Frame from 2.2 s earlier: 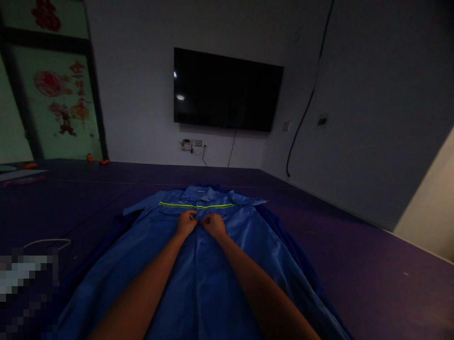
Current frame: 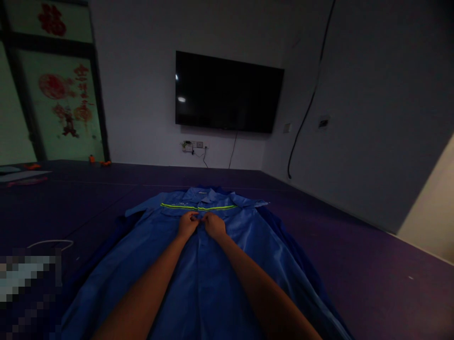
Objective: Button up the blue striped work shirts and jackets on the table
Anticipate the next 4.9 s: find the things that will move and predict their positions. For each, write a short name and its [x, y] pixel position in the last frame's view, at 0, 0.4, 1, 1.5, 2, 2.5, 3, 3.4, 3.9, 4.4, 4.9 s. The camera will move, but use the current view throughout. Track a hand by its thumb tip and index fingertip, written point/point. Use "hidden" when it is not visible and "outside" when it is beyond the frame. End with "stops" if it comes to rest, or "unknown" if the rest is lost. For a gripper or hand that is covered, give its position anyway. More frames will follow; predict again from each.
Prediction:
left hand: [198, 221]/[199, 214] [199, 215]/[196, 223] [200, 217]/[198, 228] stops

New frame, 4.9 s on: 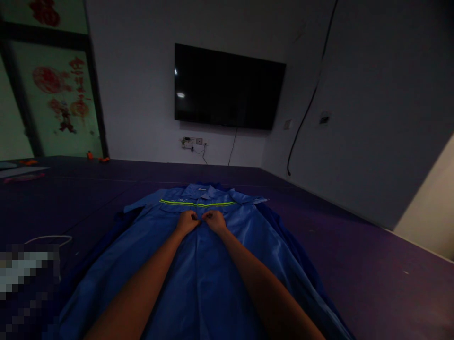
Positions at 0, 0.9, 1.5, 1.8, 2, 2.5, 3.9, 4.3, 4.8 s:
left hand: [198, 222]/[198, 221] [198, 220]/[198, 220] [197, 214]/[196, 220] [195, 224]/[193, 231] [194, 242]/[196, 237] [194, 247]/[197, 244] [198, 240]/[201, 241] stops
right hand: [204, 219]/[201, 219] [204, 219]/[200, 219] [205, 215]/[201, 212] [200, 226]/[200, 230] [198, 245]/[200, 245] [197, 254]/[201, 245] [210, 241]/[201, 243] [206, 237]/[204, 244] [207, 239]/[204, 240]

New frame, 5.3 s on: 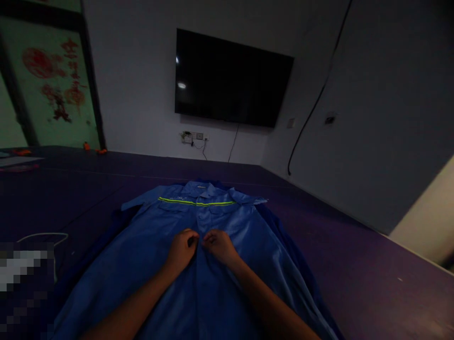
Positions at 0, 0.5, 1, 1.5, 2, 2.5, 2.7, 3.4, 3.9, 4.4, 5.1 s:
left hand: [195, 240]/[200, 244] [196, 240]/[200, 243] [196, 240]/[201, 242] [195, 238]/[200, 238] [197, 239]/[198, 235] [196, 241]/[197, 231] [196, 241]/[197, 230] [196, 241]/[199, 231] [197, 241]/[199, 231] [199, 239]/[198, 233] [198, 238]/[195, 246]

